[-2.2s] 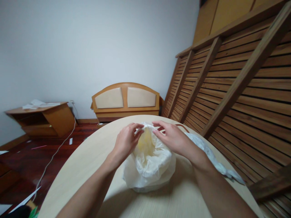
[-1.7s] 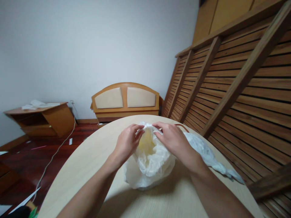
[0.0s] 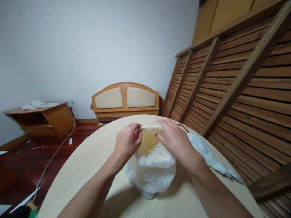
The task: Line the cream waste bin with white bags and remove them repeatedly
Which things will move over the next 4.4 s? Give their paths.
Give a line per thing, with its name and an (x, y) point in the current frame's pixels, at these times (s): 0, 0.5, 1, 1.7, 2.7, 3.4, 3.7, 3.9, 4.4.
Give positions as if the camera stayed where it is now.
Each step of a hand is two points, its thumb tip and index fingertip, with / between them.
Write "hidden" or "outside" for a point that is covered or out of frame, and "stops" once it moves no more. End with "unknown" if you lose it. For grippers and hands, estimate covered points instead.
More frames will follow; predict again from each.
cream waste bin: (151, 157) (146, 146) (145, 144) (145, 139) (145, 142) (149, 145) (151, 147) (152, 148) (153, 150)
white plastic bin liner: (151, 163) (144, 156) (141, 154) (143, 148) (143, 148) (149, 150) (152, 152) (153, 154) (152, 155)
left hand: (140, 131)/(142, 131) (133, 125)/(134, 126) (133, 126)/(133, 129) (132, 125)/(132, 125) (134, 127)/(134, 127) (135, 126)/(136, 128) (137, 128)/(138, 129) (138, 128)/(139, 129) (144, 133)/(140, 120)
right hand: (160, 132)/(156, 123) (138, 155)/(140, 153) unknown

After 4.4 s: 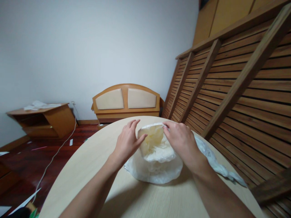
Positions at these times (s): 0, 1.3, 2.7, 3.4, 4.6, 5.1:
cream waste bin: (154, 152) (149, 150) (144, 160) (145, 166) (144, 158) (143, 158)
white plastic bin liner: (154, 157) (149, 155) (144, 169) (146, 175) (143, 163) (142, 162)
left hand: (145, 134)/(142, 122) (138, 126)/(139, 126) (142, 134)/(139, 130) (142, 162)/(130, 135) (139, 167)/(124, 145) (137, 166)/(128, 148)
right hand: (165, 126)/(164, 125) (155, 121)/(154, 116) (155, 157)/(155, 157) (157, 168)/(154, 156) (158, 161)/(162, 139) (156, 164)/(153, 149)

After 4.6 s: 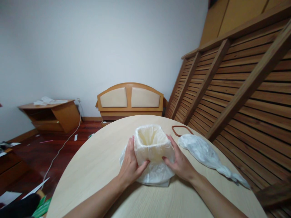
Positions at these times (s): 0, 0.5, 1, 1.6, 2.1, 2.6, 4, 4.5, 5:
left hand: (146, 160)/(133, 139) (145, 159)/(137, 142) (142, 155)/(145, 145) (150, 162)/(154, 156) (148, 160)/(153, 160) stops
right hand: (164, 155)/(169, 135) (162, 159)/(160, 144) (164, 155)/(163, 143) (162, 159)/(158, 156) (166, 159)/(164, 161) (162, 162)/(159, 156) (160, 162)/(158, 163) (161, 162)/(159, 162) (165, 163)/(163, 160)

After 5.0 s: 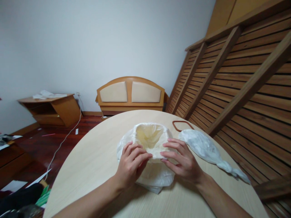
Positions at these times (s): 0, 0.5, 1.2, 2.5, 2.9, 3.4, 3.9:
right hand: (165, 158)/(163, 155) (168, 156)/(165, 148) (162, 160)/(158, 156) (163, 156)/(159, 156) (164, 155)/(162, 156) (161, 160)/(157, 156) (160, 159)/(156, 159)

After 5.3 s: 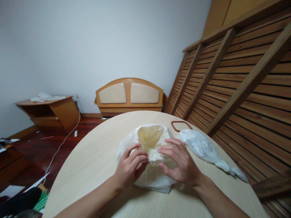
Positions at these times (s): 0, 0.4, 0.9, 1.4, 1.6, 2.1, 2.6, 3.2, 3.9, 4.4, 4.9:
cream waste bin: (151, 153) (151, 153) (151, 153) (153, 153) (153, 153) (151, 159) (153, 166) (157, 167) stops
white plastic bin liner: (151, 157) (150, 158) (151, 157) (151, 156) (151, 157) (152, 163) (152, 166) (156, 167) stops
left hand: (145, 159)/(149, 160) (144, 158)/(147, 160) (145, 158)/(148, 160) (145, 159)/(147, 155) (145, 159)/(147, 159) (137, 145)/(136, 138) (143, 158)/(148, 148) (145, 160)/(150, 150) (146, 162)/(152, 150) (147, 163)/(151, 153) (146, 161)/(154, 152)
right hand: (161, 161)/(158, 154) (163, 161)/(161, 153) (162, 159)/(158, 153) (159, 157)/(154, 156) (158, 158)/(152, 158) (149, 173)/(145, 171) (161, 158)/(156, 152) (165, 151)/(161, 149) (164, 153)/(160, 151) (164, 154)/(159, 151) (162, 156)/(156, 150)

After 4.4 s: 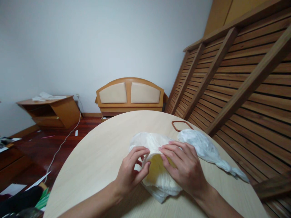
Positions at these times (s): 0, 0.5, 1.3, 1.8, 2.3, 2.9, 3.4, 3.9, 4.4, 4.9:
left hand: (147, 162)/(151, 153) (146, 161)/(154, 152) (144, 161)/(155, 151) (144, 159)/(150, 151) (144, 160)/(154, 150) (143, 159)/(152, 149) (143, 158)/(151, 147) stops
right hand: (164, 154)/(159, 150) (162, 156)/(156, 150) (164, 154)/(158, 151) (166, 152)/(161, 149) (164, 154)/(159, 151) (164, 153)/(163, 148) (167, 151)/(164, 149) (168, 151)/(164, 150) (170, 149)/(167, 148) (170, 151)/(161, 144)

